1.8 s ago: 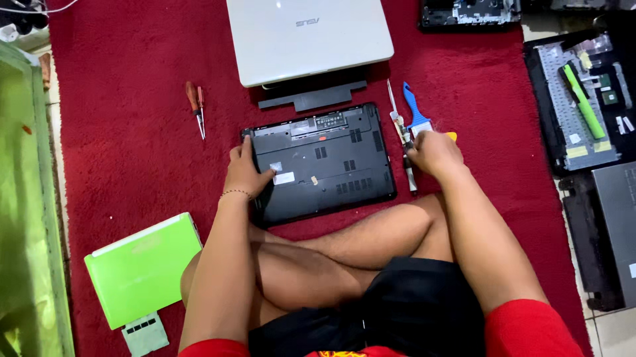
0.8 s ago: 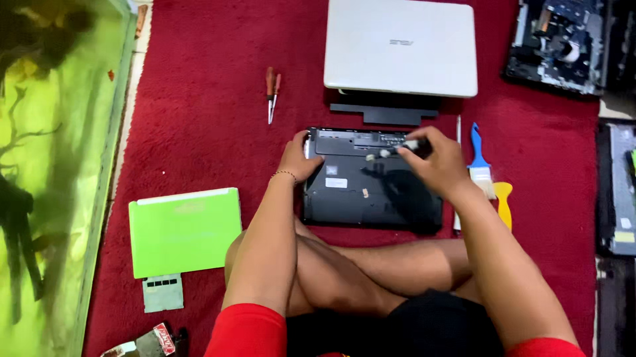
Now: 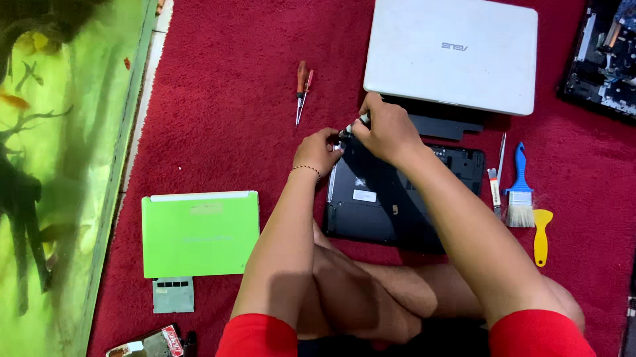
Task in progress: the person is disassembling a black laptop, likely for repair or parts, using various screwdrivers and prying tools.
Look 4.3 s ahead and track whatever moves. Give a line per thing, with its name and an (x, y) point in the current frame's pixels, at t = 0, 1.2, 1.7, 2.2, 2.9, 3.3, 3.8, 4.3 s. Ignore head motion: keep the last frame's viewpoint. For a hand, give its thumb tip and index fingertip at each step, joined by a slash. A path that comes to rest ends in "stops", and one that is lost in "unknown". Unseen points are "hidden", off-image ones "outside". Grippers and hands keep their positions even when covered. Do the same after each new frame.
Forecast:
left hand: (340, 153)/(338, 134) (352, 160)/(346, 136) (350, 161)/(347, 138) (349, 160)/(346, 137) (351, 159)/(349, 137) (346, 156)/(344, 139) (341, 148)/(342, 139) (340, 149)/(341, 139)
right hand: (358, 122)/(364, 115) (360, 133)/(354, 129) (359, 132)/(353, 125) (362, 128)/(361, 123) (353, 130)/(356, 130) (351, 130)/(350, 118) (342, 133)/(341, 112) (352, 132)/(345, 110)

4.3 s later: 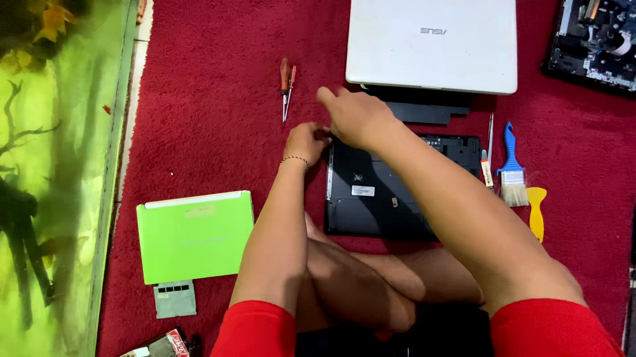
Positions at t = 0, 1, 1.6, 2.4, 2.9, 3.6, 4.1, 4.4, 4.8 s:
black and silver precision screwdriver: hidden hidden (342, 115) (333, 132) hidden hidden hidden hidden hidden
left hand: (328, 142)/(328, 132) (328, 138)/(331, 132) (329, 138)/(331, 132) (314, 149)/(317, 150) (323, 143)/(325, 135) (329, 144)/(331, 132) (325, 144)/(327, 136) (322, 143)/(325, 136) (313, 140)/(321, 138)
right hand: (335, 122)/(327, 102) (338, 120)/(336, 107) (340, 116)/(342, 107) (339, 128)/(335, 121) (332, 135)/(324, 113) (331, 132)/(323, 108) (329, 123)/(324, 110) (331, 129)/(323, 108) (328, 125)/(329, 107)

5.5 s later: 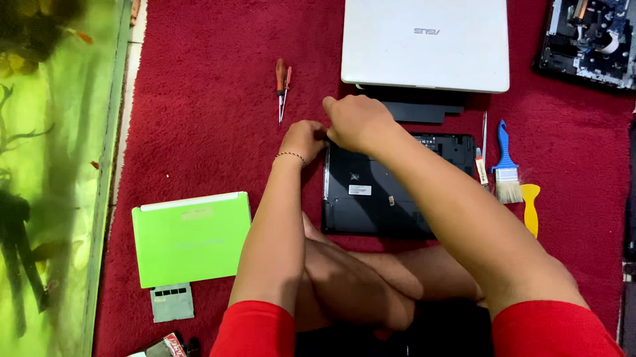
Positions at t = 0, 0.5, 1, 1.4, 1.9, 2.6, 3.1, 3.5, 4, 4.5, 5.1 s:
black and silver precision screwdriver: hidden hidden (340, 158) (320, 178) (297, 156) (292, 167) stops
large red-handled screwdriver: (280, 87) (280, 87) (280, 87) (280, 87) (280, 87) (274, 75) (304, 70) (389, 122) (439, 170) (449, 167) (457, 178)
small thin red screwdriver: (287, 87) (287, 87) (287, 87) (287, 87) (287, 87) (278, 100) (300, 86) (373, 124) (415, 168) (407, 161) (398, 150)
left hand: (326, 144)/(330, 135) (324, 144)/(325, 138) (309, 149)/(308, 149) (285, 132)/(283, 126) (283, 127)/(279, 121) (276, 128)/(275, 115) (286, 104)/(295, 97) (363, 127)/(372, 127) (409, 187)/(410, 177) (404, 179)/(406, 170) (401, 167)/(405, 160)
right hand: (331, 126)/(334, 113) (333, 119)/(337, 106) (339, 159)/(349, 156) (314, 171)/(323, 164) (292, 178)/(295, 172) (263, 81)/(277, 43) (306, 68)/(300, 45) (374, 124)/(410, 92) (430, 168)/(449, 134) (437, 166)/(460, 128) (446, 170)/(462, 132)

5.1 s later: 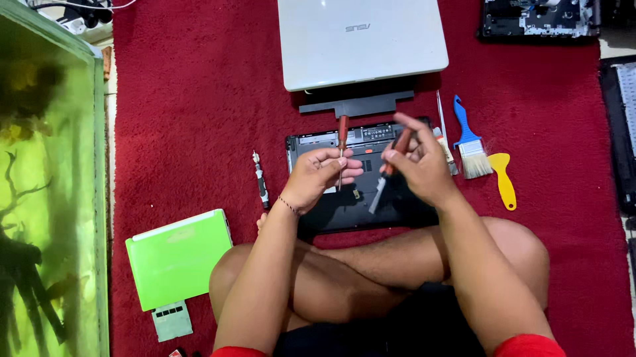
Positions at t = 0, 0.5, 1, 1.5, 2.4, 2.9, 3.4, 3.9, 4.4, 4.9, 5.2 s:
large red-handled screwdriver: (393, 161) (407, 165) (398, 164) (388, 152) (391, 132) (394, 118) (341, 132) hidden hidden hidden hidden
small thin red screwdriver: (342, 145) (366, 155) (385, 163) (374, 153) (443, 133) (433, 133) (418, 135) stops
left hand: (345, 160)/(351, 152) (371, 173)/(371, 165) (386, 180)/(384, 169) (367, 167)/(371, 159) (309, 170)/(293, 149) (360, 206)/(351, 170) (351, 195)/(342, 161) (354, 194)/(340, 163) stops
right hand: (388, 155)/(397, 115) (417, 132)/(410, 121) (412, 135)/(409, 126) (372, 152)/(375, 144) (441, 132)/(454, 129) (396, 105)/(414, 100) (343, 122)/(348, 121) (326, 132)/(329, 132) (336, 127)/(347, 136) (335, 134)/(326, 134) (333, 133)/(329, 126)

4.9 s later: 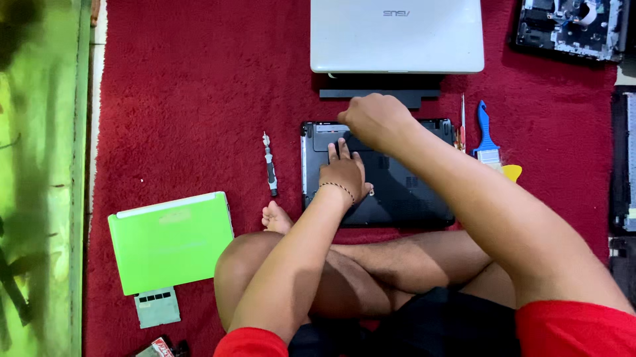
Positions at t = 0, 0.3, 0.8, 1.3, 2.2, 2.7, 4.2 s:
left hand: (370, 186)/(354, 155) (371, 186)/(353, 154) (365, 187)/(353, 154) (341, 163)/(342, 141) (350, 162)/(343, 138) stops
right hand: (360, 124)/(349, 123) (359, 123)/(354, 115) (361, 117)/(363, 109) (357, 120)/(359, 100) (353, 131)/(346, 102) (349, 133)/(345, 104) (360, 114)/(367, 107)

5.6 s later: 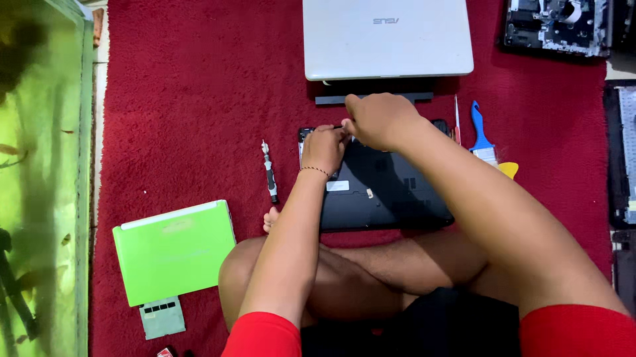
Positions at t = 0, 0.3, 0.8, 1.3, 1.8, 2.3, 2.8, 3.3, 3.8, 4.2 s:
large red-handled screwdriver: hidden hidden hidden (359, 121) hidden hidden hidden (355, 131) stops
left hand: (342, 140)/(347, 136) (338, 147)/(336, 116) (337, 145)/(340, 137) (340, 147)/(339, 136) stops

